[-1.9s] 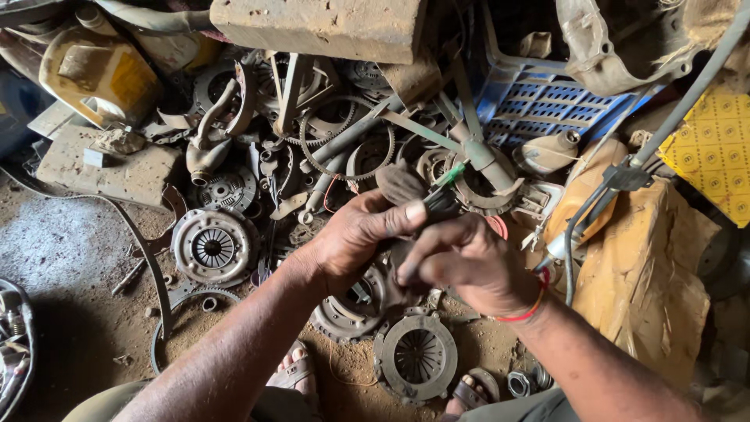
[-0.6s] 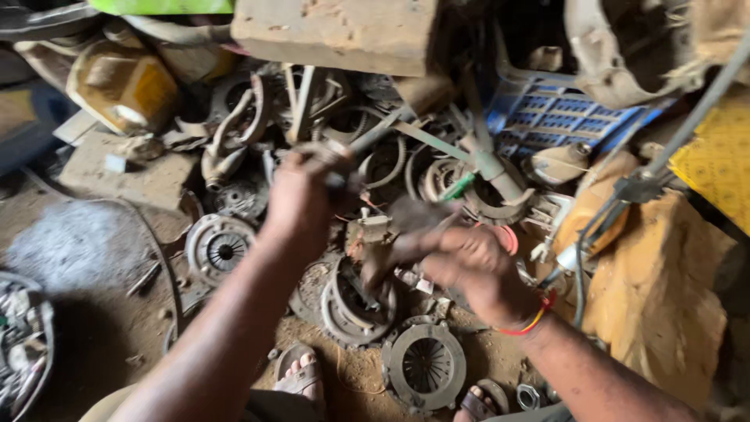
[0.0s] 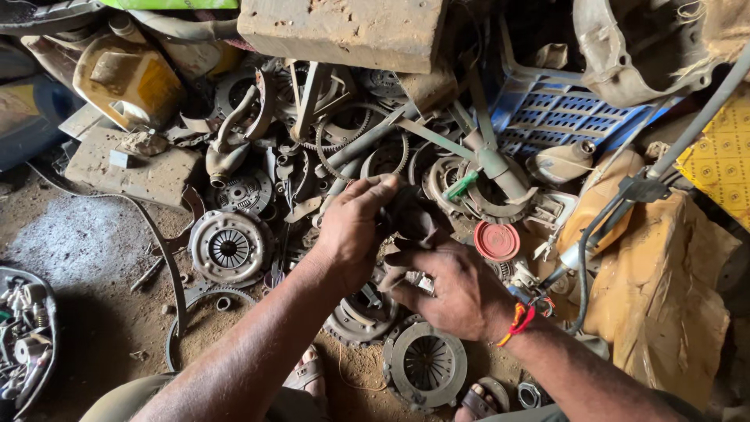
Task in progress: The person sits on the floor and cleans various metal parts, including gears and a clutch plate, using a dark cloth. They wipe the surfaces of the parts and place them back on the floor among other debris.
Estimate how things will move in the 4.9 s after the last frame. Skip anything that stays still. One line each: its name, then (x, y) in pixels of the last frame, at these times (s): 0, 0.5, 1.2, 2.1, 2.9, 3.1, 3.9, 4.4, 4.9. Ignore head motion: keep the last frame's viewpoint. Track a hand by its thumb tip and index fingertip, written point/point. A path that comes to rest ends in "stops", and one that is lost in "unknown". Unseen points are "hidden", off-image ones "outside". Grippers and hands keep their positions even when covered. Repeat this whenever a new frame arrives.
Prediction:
dark brown cloth rag: (416, 223) (427, 252) (413, 253) (415, 240) (459, 182) (403, 242) (423, 230) (415, 255) (426, 224)
small round black metal bearing: (390, 209) (431, 214) (433, 226) (407, 193) (399, 195) (400, 207) (401, 219) (410, 212) (402, 222)
left hand: (384, 179)/(398, 178) (418, 208)/(420, 165) (425, 194)/(427, 195) (409, 202)/(382, 138) (383, 166)/(397, 179) (394, 171)/(408, 193) (403, 187)/(414, 197) (392, 176)/(411, 196) (397, 186)/(418, 202)
right hand: (389, 289)/(387, 258) (420, 303)/(389, 278) (399, 311)/(401, 288) (427, 300)/(395, 249) (475, 209)/(474, 175) (429, 242)/(419, 210) (418, 285)/(446, 164) (436, 226)/(440, 190) (436, 233)/(430, 202)

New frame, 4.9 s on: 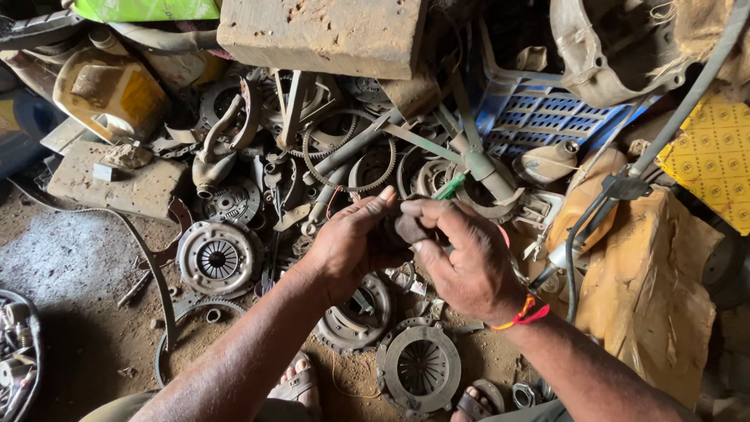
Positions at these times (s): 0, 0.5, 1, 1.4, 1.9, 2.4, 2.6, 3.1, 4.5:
dark brown cloth rag: (410, 230) (402, 223) (405, 230) (405, 214) (401, 223) (371, 281) (396, 317) (410, 258) (404, 229)
small round black metal bearing: (388, 229) (385, 228) (382, 232) (374, 225) (379, 221) (371, 208) (394, 212) (402, 212) (387, 235)
left hand: (381, 193)/(404, 208) (375, 189)/(401, 206) (390, 196)/(399, 204) (382, 185)/(393, 196) (378, 182)/(394, 201) (399, 209)/(394, 193) (414, 239)/(415, 190) (415, 240)/(413, 184) (389, 240)/(393, 207)
right hand: (420, 238)/(413, 208) (412, 244)/(411, 227) (414, 296)/(423, 284) (402, 282)/(386, 276) (408, 231)/(403, 215) (391, 234)/(374, 221) (428, 233)/(400, 216) (406, 251)/(397, 236) (399, 252)/(383, 238)

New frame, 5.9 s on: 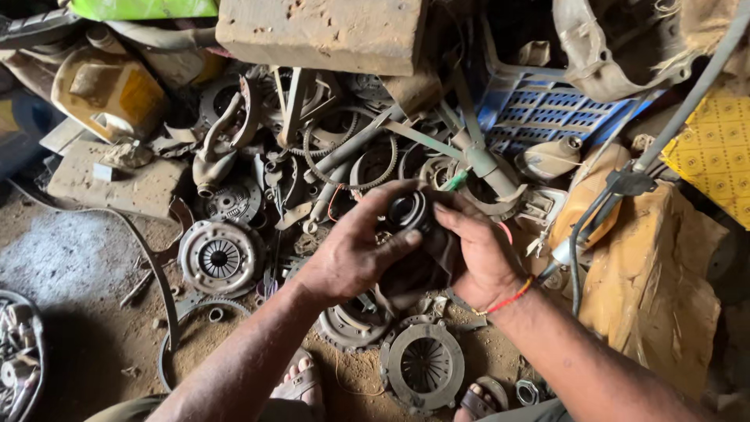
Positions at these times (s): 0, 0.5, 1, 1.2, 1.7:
dark brown cloth rag: (420, 260) (470, 201) (423, 232) (413, 235) (427, 245)
small round black metal bearing: (404, 211) (410, 216) (396, 223) (390, 221) (404, 221)
left hand: (421, 236)/(418, 183) (425, 247)/(417, 190) (425, 250)/(408, 205) (421, 241)/(409, 198) (420, 254)/(406, 187)
right hand: (440, 209)/(424, 191) (488, 199)/(474, 163) (423, 217)/(433, 220) (420, 223)/(428, 227) (430, 202)/(428, 189)

